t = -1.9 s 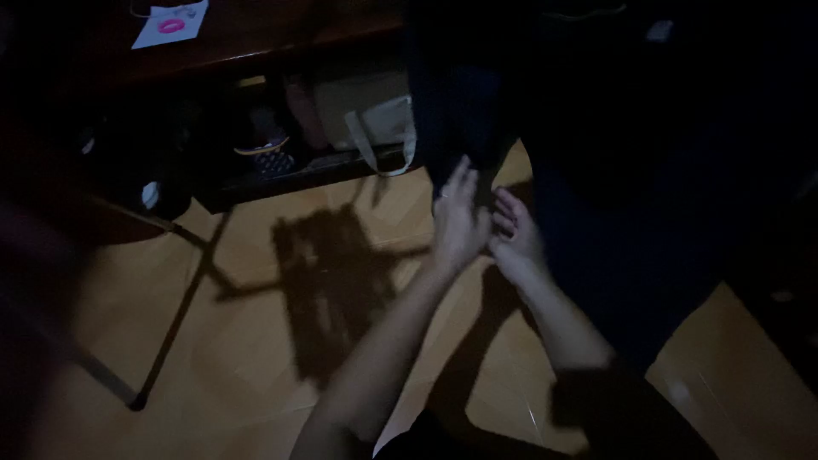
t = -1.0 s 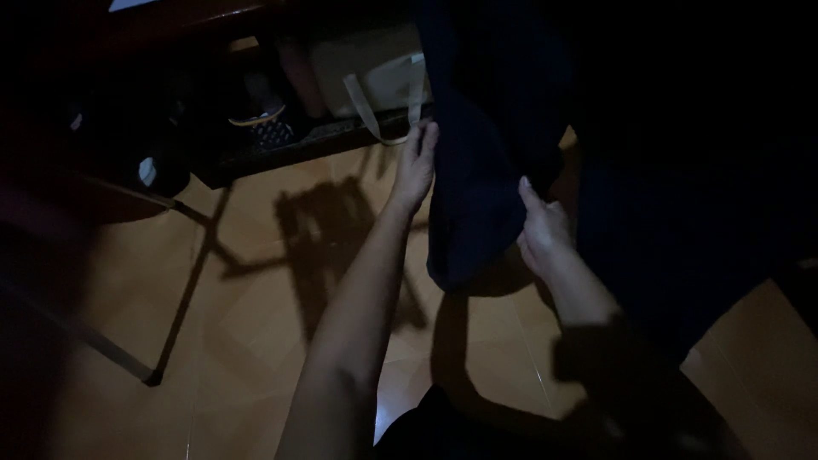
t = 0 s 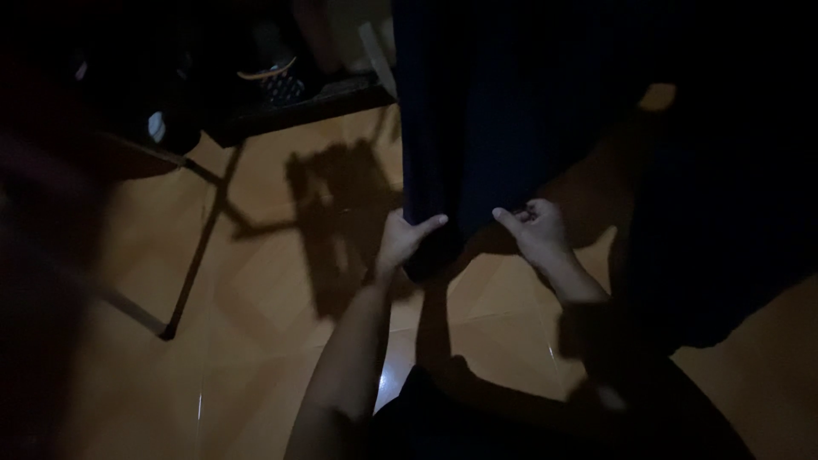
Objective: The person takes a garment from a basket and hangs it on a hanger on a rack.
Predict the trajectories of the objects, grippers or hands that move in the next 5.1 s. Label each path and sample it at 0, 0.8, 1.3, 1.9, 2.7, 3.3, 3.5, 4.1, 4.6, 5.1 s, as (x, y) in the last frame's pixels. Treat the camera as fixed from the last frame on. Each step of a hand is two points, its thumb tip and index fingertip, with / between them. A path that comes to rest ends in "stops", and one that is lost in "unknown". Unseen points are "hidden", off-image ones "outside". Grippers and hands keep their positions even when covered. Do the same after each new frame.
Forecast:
dark navy trousers: (556, 115) (529, 125) (535, 116) (523, 186) stops
left hand: (444, 218)/(439, 211) (395, 287)/(379, 278) (377, 278)/(374, 270) (409, 252)/(410, 247) (425, 216)/(438, 207) (453, 246)/(469, 233) (445, 271)/(462, 258) (338, 391)/(365, 367) (259, 455)/(291, 418) outside
right hand: (497, 214)/(517, 225) (468, 226)/(494, 206) (480, 236)/(495, 255) (479, 229)/(476, 219) (481, 231)/(473, 218) (497, 274)/(518, 240) (495, 302)/(510, 261) (417, 414)/(416, 357) outside/(346, 401) outside/(275, 459)

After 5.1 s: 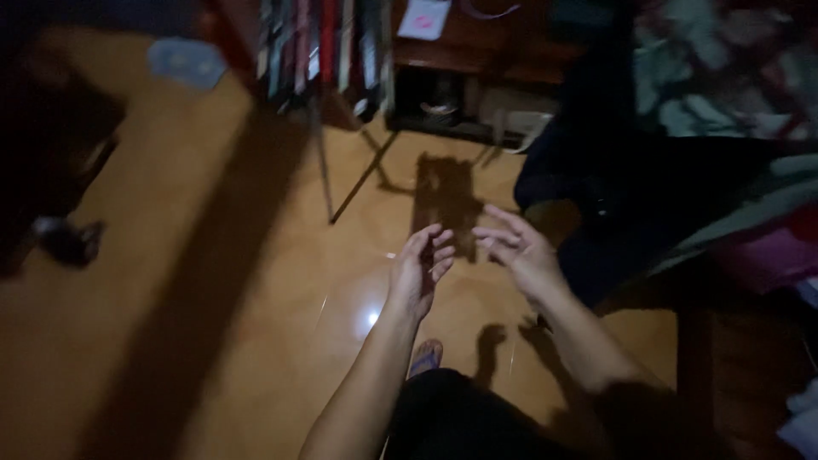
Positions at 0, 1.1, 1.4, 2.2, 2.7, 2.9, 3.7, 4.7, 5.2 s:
left hand: (422, 234)/(436, 228) outside outside outside outside outside outside outside outside
right hand: (487, 239)/(488, 208) (244, 440)/(222, 416) outside outside outside outside outside outside outside

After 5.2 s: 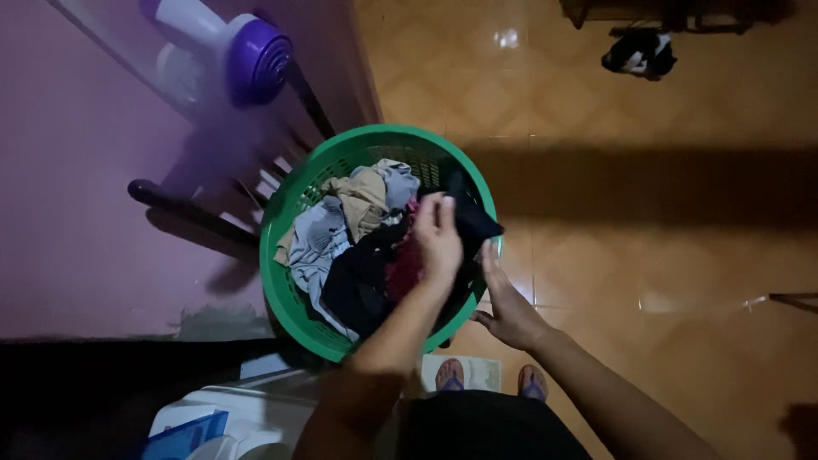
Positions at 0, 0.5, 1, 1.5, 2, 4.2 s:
navy uniform shirt with yellow patches: (463, 224) (511, 240) (528, 220) (489, 225) (496, 231) (550, 208)
left hand: (447, 201)/(447, 197) (571, 201)/(572, 200) (469, 238)/(472, 222) (448, 262)/(424, 223) (407, 258)/(417, 227) (529, 272)/(551, 226)
right hand: (466, 317)/(484, 238) (460, 308)/(461, 276) (525, 208)/(498, 201) (530, 209)/(508, 208) (542, 199)/(519, 210) (585, 204)/(564, 191)

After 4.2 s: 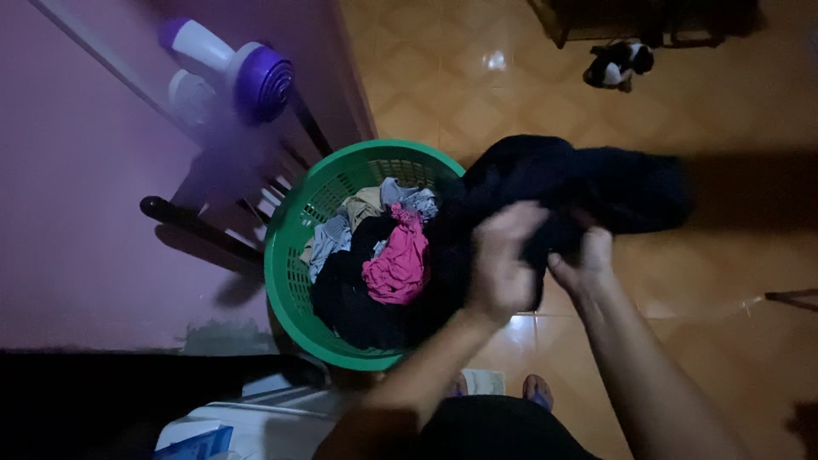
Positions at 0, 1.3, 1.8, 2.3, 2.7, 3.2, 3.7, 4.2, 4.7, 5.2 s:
navy uniform shirt with yellow patches: (537, 204) (684, 225) (760, 309) outside outside outside outside outside outside outside
left hand: (519, 264)/(536, 218) (498, 157)/(520, 151) (611, 229)/(620, 208) outside outside outside outside outside outside outside
right hand: (571, 202)/(551, 191) (807, 251)/(770, 206) outside outside outside outside outside outside outside outside

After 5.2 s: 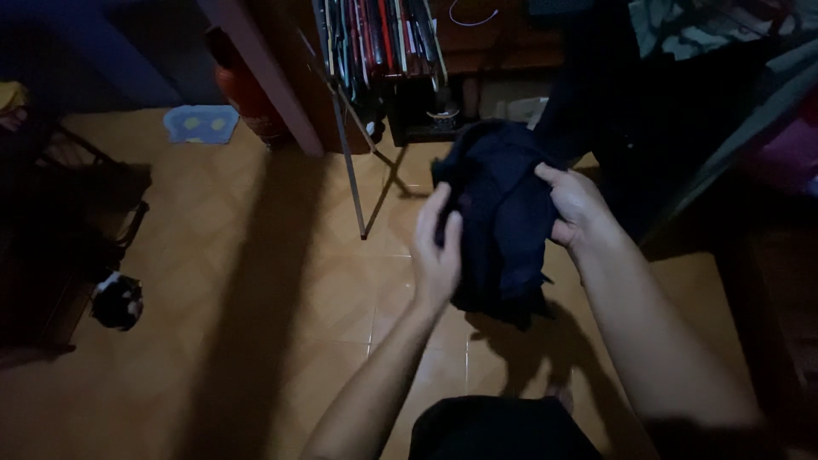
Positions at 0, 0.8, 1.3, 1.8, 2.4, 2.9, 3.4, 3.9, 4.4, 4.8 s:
navy uniform shirt with yellow patches: (498, 217) (533, 183) (566, 189) (538, 205) (578, 193) (576, 199) (580, 206) (567, 195) (581, 196) (595, 201)
left hand: (459, 218)/(446, 186) (501, 171)/(519, 137) (564, 126)/(574, 115) (503, 103)/(521, 96) (497, 124)/(485, 144) (540, 197)/(547, 186) (573, 263)/(559, 256) (489, 235)/(492, 194) (415, 237)/(398, 210) (570, 230)/(530, 175)
right hand: (537, 162)/(514, 166) (574, 125)/(552, 134) (558, 180)/(567, 128) (561, 178)/(543, 182) (650, 99)/(571, 123) (590, 129)/(562, 137) (616, 117)/(585, 124) (635, 117)/(600, 123) (628, 121)/(599, 126) (611, 123)/(584, 124)

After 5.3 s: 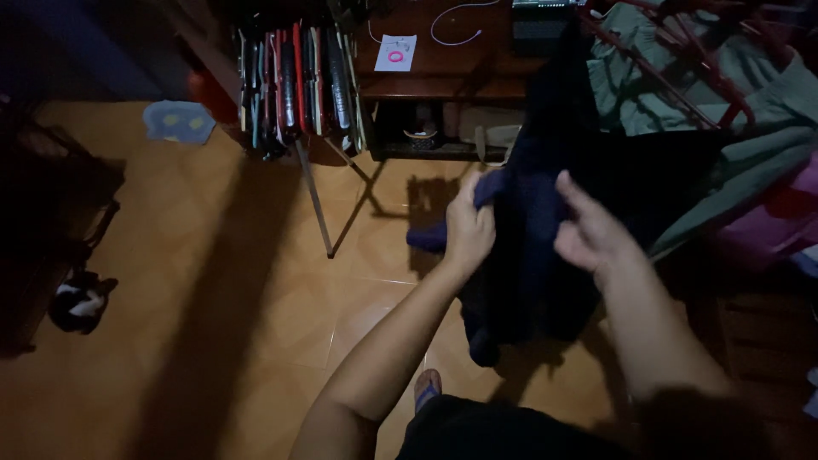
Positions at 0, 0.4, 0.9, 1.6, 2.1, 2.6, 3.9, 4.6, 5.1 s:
navy uniform shirt with yellow patches: (518, 249) (496, 241) (477, 230) (522, 264) (525, 262) (523, 238) (512, 258) (509, 242) (486, 271)
left hand: (482, 206)/(490, 175) (494, 166)/(501, 132) (410, 148)/(416, 127) (440, 178)/(443, 167) (504, 285)/(489, 250) (499, 308)/(518, 281) (413, 263)/(414, 242) (471, 273)/(436, 218) (482, 251)/(473, 197)
right hand: (562, 177)/(529, 180) (494, 264)/(508, 248) (550, 223)/(540, 232) (546, 203)/(526, 223) (547, 183)/(527, 182) (556, 206)/(538, 183) (561, 212)/(538, 195) (532, 173)/(504, 179) (473, 212)/(488, 225)

